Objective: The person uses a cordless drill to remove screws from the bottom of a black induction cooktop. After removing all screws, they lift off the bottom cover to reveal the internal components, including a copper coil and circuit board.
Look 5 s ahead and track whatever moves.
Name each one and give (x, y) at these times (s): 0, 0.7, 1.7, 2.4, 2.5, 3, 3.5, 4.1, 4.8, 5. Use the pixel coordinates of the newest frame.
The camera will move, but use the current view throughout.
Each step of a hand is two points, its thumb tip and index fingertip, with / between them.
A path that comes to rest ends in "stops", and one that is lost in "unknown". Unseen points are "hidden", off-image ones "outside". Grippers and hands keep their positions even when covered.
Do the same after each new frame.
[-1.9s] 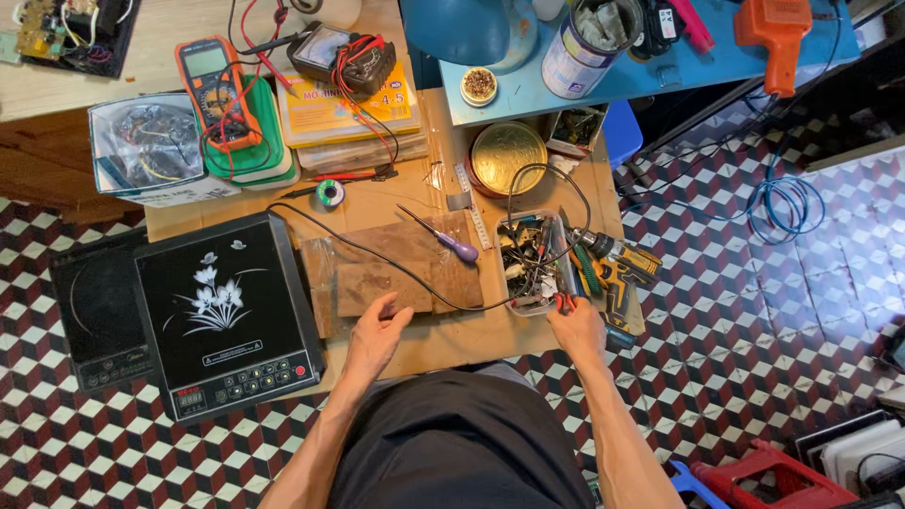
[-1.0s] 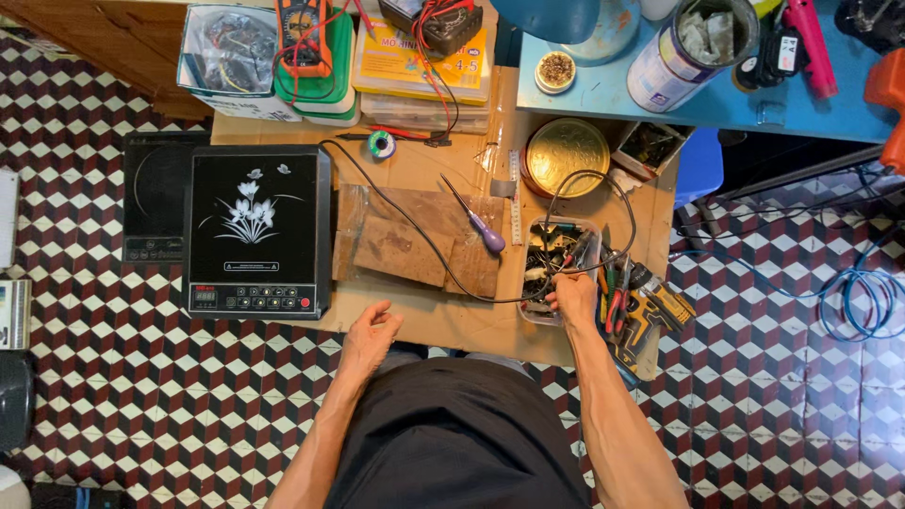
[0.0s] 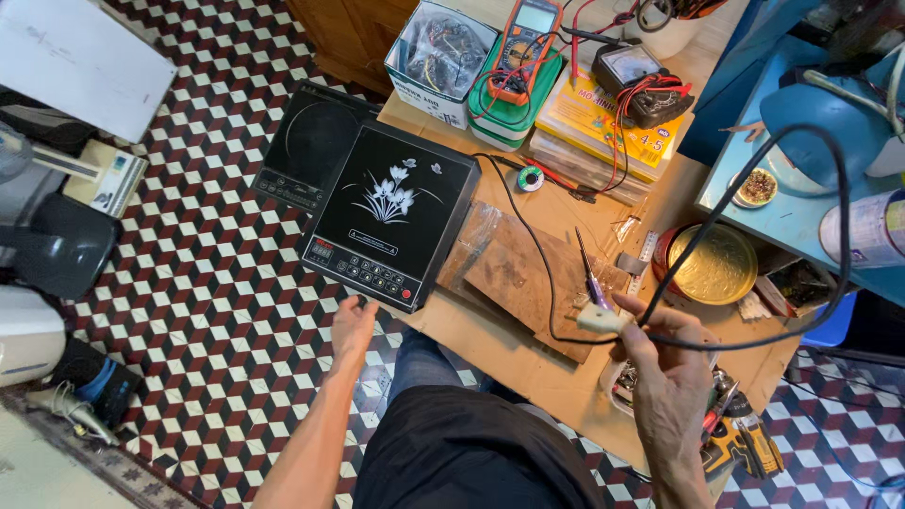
black induction cooktop with flower print: (390, 213) (390, 213) (399, 231) (388, 226) (387, 224) (438, 261) (521, 285) (534, 288) stops
yellow and black cordless drill: (735, 441) (735, 441) (735, 441) (735, 441) (735, 441) (735, 441) (735, 441) (735, 441) (737, 489) (739, 486)
black power cord with plug: (580, 336) (333, 222) (463, 169) stops
left hand: (380, 298)/(362, 292) (262, 105)/(287, 118) (351, 223)/(342, 234) (348, 236)/(332, 231) (351, 241)/(328, 230) (386, 303)/(399, 244) (467, 322)/(509, 304) (481, 345)/(527, 332) (479, 300)/(449, 252) (476, 307)/(449, 253)
right hand: (635, 328)/(641, 318) (380, 245)/(390, 215) (540, 346)/(557, 355) (517, 349)/(515, 356) (508, 343)/(506, 348) (582, 269)/(530, 270) (602, 328)/(599, 307) (599, 336)/(609, 322) (716, 478)/(720, 480) (719, 484)/(727, 485)

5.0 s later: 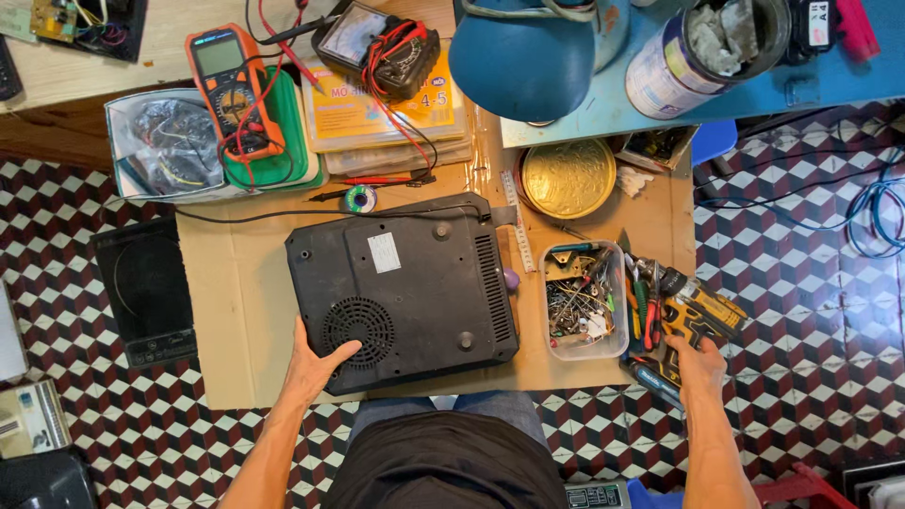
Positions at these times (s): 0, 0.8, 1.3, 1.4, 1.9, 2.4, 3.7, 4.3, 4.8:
yellow and black cordless drill: (687, 320) (800, 418) (568, 400) (558, 388) (546, 366) (535, 341) (549, 321) (514, 375) (308, 407)
left hand: (358, 345)/(306, 307) (353, 346)/(316, 306) (353, 339)/(304, 297) (387, 348)/(347, 294) (429, 367)/(405, 285) (429, 368)/(405, 285) (497, 277)/(500, 272) (394, 291)/(387, 291) (338, 364)/(348, 356)
right hand: (667, 335)/(676, 329) (746, 418)/(783, 412) (554, 383)/(571, 361) (534, 378)/(552, 361) (520, 363)/(536, 353) (522, 351)/(544, 345) (520, 332)/(537, 321) (505, 395)/(512, 353) (323, 430)/(331, 398)

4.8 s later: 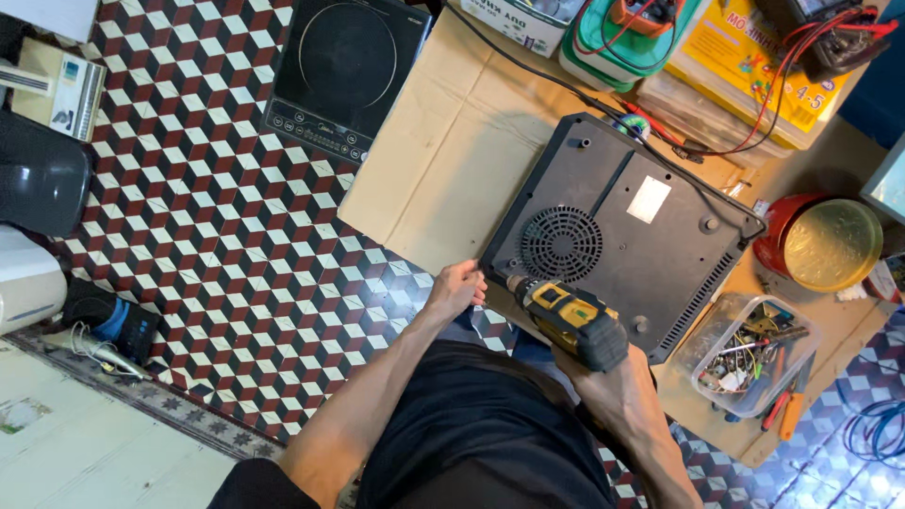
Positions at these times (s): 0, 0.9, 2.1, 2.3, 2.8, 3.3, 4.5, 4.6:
yellow and black cordless drill: (577, 325) (526, 302) (535, 316) (547, 325) (590, 367) (609, 390) (600, 349) (631, 323)
left hand: (480, 272)/(487, 270) (484, 265)/(490, 282) (477, 266)/(486, 264) (474, 260)/(484, 266) (488, 270)/(482, 260) (440, 281)/(441, 273) (461, 243)/(469, 237) (478, 222)/(481, 220)
right hand: (558, 349)/(567, 324) (508, 321)/(530, 284) (508, 337)/(533, 315) (517, 351)/(536, 329) (547, 381)/(568, 364) (569, 395)/(587, 375) (556, 353)/(568, 348) (582, 327)/(595, 327)

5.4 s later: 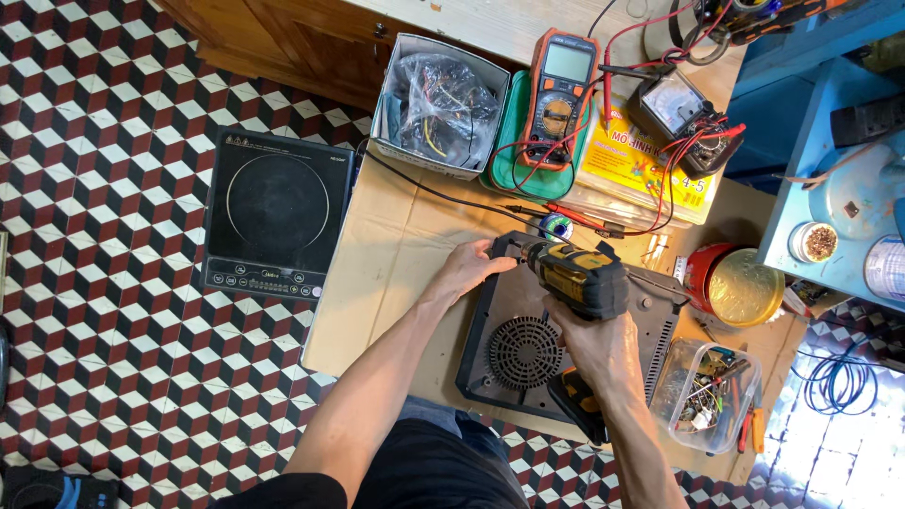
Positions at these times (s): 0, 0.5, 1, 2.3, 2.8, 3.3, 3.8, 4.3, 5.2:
yellow and black cordless drill: (580, 286) (556, 257) (582, 280) (627, 429) outside outside outside outside (839, 412)
left hand: (511, 262)/(498, 244) (512, 263)/(504, 255) (510, 267)/(504, 259) (503, 270)/(506, 263) (508, 263)/(506, 261) (502, 263)/(488, 246) (560, 386)/(543, 331) (560, 393)/(546, 324) (667, 350)/(671, 319)
right hand: (548, 301)/(558, 293) (534, 280)/(564, 270) (546, 294)/(559, 282) (589, 428)/(599, 424) (628, 503)/(651, 481) outside outside outside (804, 412)/(796, 396)

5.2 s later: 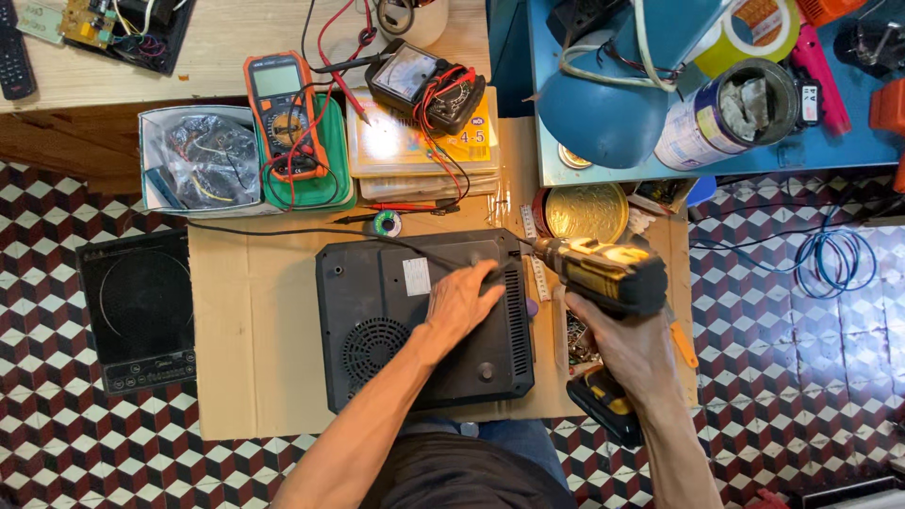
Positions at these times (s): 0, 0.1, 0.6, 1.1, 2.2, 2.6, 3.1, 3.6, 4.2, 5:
yellow and black cordless drill: (605, 286) (591, 269) (572, 245) (533, 225) (543, 226) (543, 226) (586, 248) (643, 326) (727, 476) (721, 315)
left hand: (500, 288)/(493, 258) (498, 311)/(494, 276) (500, 323)/(496, 271) (505, 334)/(493, 271) (505, 333)/(493, 271) (506, 334)/(492, 271) (502, 328)/(491, 267) (486, 292)/(465, 255) (578, 208)/(569, 194) (594, 394)/(609, 364)
right hand: (567, 298)/(576, 286) (557, 286)/(567, 279) (545, 266)/(555, 256) (505, 243)/(535, 220) (524, 252)/(540, 228) (526, 255)/(537, 229) (552, 273)/(563, 258) (601, 338)/(610, 329) (692, 459)/(705, 440) (719, 298)/(695, 301)

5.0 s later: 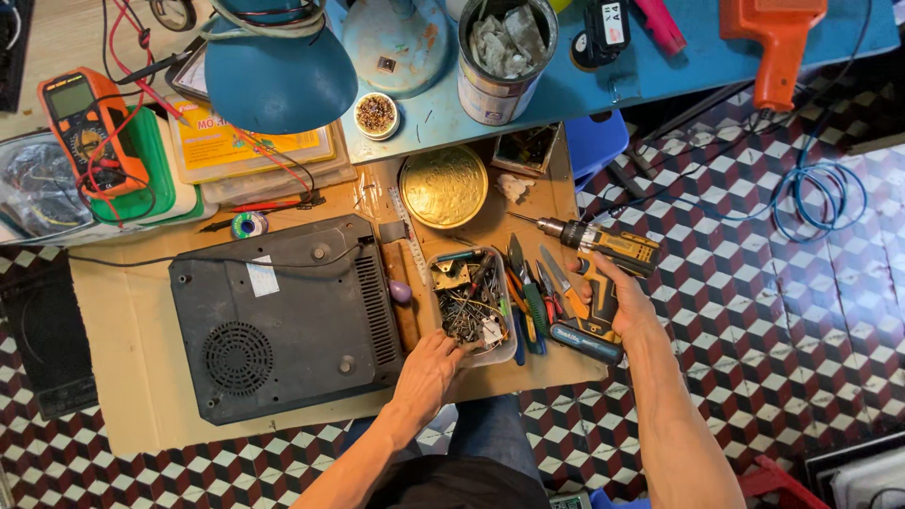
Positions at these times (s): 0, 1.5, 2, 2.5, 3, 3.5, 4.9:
black induction cooktop with flower print: (287, 318) (287, 318) (287, 318) (287, 318) (287, 318) (274, 303) (302, 305)
yellow and black cordless drill: (601, 271) (525, 213) (510, 211) stops
clear plastic tub of small parts: (472, 305) (461, 291) stops
left hand: (462, 371)/(477, 339) (370, 383)/(367, 361) (371, 364)/(365, 347) (212, 421)/(211, 411) (201, 396)/(195, 377) (206, 394)/(199, 384) (208, 338)/(220, 326)
right hand: (595, 253)/(577, 260) (527, 231)/(545, 206) (516, 238)/(516, 219) (389, 322)/(398, 293) (361, 348)/(373, 328) (355, 351)/(371, 336) (382, 352)/(395, 333)

